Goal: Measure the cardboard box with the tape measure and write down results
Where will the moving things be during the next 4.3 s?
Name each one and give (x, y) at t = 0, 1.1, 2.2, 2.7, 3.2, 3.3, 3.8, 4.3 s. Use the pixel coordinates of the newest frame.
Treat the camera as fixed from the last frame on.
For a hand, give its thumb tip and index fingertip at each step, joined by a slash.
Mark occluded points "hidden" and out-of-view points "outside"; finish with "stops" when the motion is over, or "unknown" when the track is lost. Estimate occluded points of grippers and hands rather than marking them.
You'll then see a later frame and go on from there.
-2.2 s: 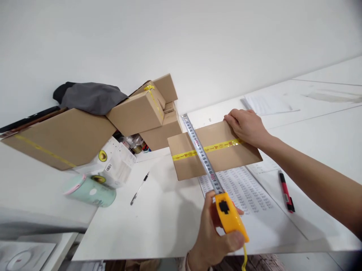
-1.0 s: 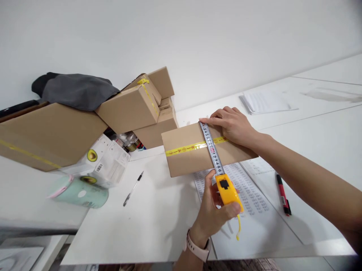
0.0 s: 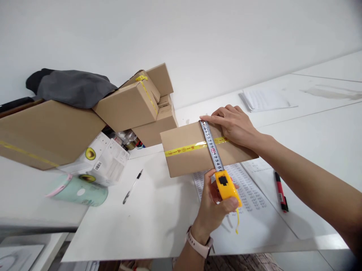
yellow tape measure: (227, 188) (243, 255) (189, 153) stops
red and black pen: (281, 191) (281, 191) (281, 189) (262, 204) (237, 223) (235, 226) (233, 234) (231, 234)
left hand: (241, 202)/(219, 173) outside/(238, 226) (196, 161)/(186, 139) (231, 263)/(225, 240) (229, 259)/(229, 243) (224, 258)/(223, 242) (223, 255)/(220, 240) (223, 255)/(221, 241)
right hand: (217, 120)/(200, 119) (281, 201)/(261, 191) (284, 191)/(271, 181) unknown

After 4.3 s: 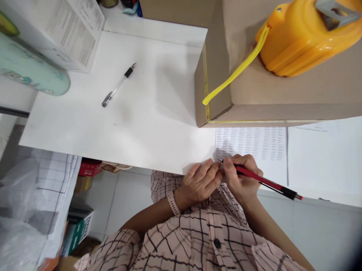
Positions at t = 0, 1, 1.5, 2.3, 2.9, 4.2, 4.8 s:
red and black pen: (262, 180) (264, 179) (265, 179) (273, 179) (265, 179) (264, 175) (264, 176)

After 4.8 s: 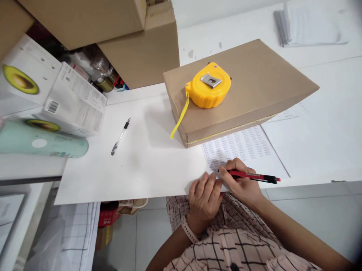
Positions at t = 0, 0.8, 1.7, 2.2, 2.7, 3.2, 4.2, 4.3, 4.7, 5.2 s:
cardboard box with yellow tape: (233, 92) (233, 92) (233, 92) (233, 92) (233, 92) (233, 92) (233, 92) (233, 92) (233, 92) (232, 100)
yellow tape measure: (209, 87) (209, 87) (267, 146) (236, 162) (140, 107) (149, 101) (333, 188) (335, 189) (328, 191) (197, 170)
red and black pen: (249, 176) (291, 156) (278, 147) stops
left hand: (222, 192)/(221, 180) (228, 196)/(222, 183) (315, 154)/(249, 95) (270, 175)/(212, 109) (132, 82)/(127, 84) (143, 79)/(142, 80) unknown
right hand: (219, 168)/(229, 176) (280, 153)/(274, 139) (317, 153)/(298, 138) (350, 109)/(290, 110) (278, 51)/(278, 55) unknown

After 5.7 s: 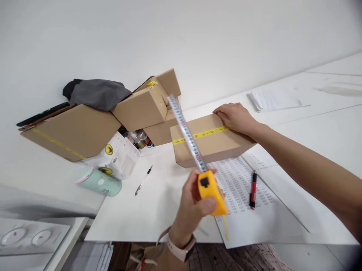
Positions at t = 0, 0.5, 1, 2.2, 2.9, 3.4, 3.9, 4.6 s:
cardboard box with yellow tape: (212, 139) (211, 139) (212, 140) (212, 148) stops
yellow tape measure: (211, 193) (236, 207) (241, 213) outside (175, 160) (189, 146) stops
red and black pen: (253, 190) (253, 190) (253, 190) (253, 190) (242, 186) (268, 198) (294, 235) (254, 220)
left hand: (213, 196)/(207, 173) (241, 209)/(234, 192) (253, 227)/(240, 198) outside/(263, 242) (188, 177)/(168, 156) (204, 183)/(202, 171) (239, 246)/(234, 232) (238, 244)/(234, 230)
right hand: (220, 112)/(214, 116) (217, 121)/(203, 115) (214, 119)/(205, 115) (308, 219)/(277, 214) (237, 181)/(242, 181) (272, 195)/(266, 193) (273, 209)/(258, 204) (226, 213)/(237, 225)

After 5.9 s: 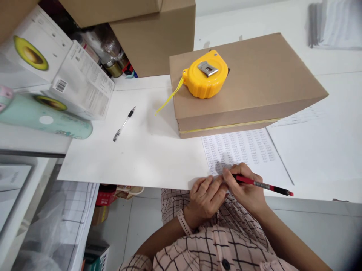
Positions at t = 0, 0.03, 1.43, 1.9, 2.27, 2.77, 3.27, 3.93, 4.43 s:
yellow tape measure: (206, 75) (206, 75) (206, 75) (206, 75) (206, 75) (206, 75) (246, 129) (142, 93) (139, 85)
red and black pen: (259, 184) (258, 184) (259, 183) (261, 183) (286, 189) (293, 160) stops
left hand: (225, 193)/(226, 184) (226, 193)/(226, 184) (226, 193)/(227, 184) (226, 193)/(227, 184) (227, 193)/(227, 185) (220, 142)/(221, 119) (277, 125)/(238, 71) (124, 67)/(131, 67) (133, 63)/(139, 75)
right hand: (223, 169)/(232, 180) (223, 169)/(232, 180) (225, 169)/(234, 180) (226, 169)/(235, 179) (245, 164)/(249, 169) (298, 158)/(293, 139) unknown

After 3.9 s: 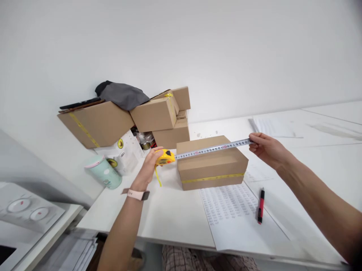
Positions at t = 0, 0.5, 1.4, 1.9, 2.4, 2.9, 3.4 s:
cardboard box with yellow tape: (211, 163) (211, 163) (211, 163) (211, 163) (211, 163) (211, 161) (217, 154)
yellow tape measure: (166, 157) (164, 154) (219, 220) (230, 203) (247, 208) (183, 192) (190, 180)
left hand: (163, 150)/(163, 149) (164, 147)/(164, 150) (226, 237)/(225, 214) (220, 195)/(232, 189) (244, 200)/(243, 193) (188, 191)/(179, 181) (197, 179)/(189, 163)
right hand: (247, 135)/(250, 138) (227, 141)/(226, 148) (216, 134)/(218, 139) (204, 136)/(208, 142) (201, 138)/(206, 143) (241, 146)/(233, 145) (229, 130)/(226, 134)

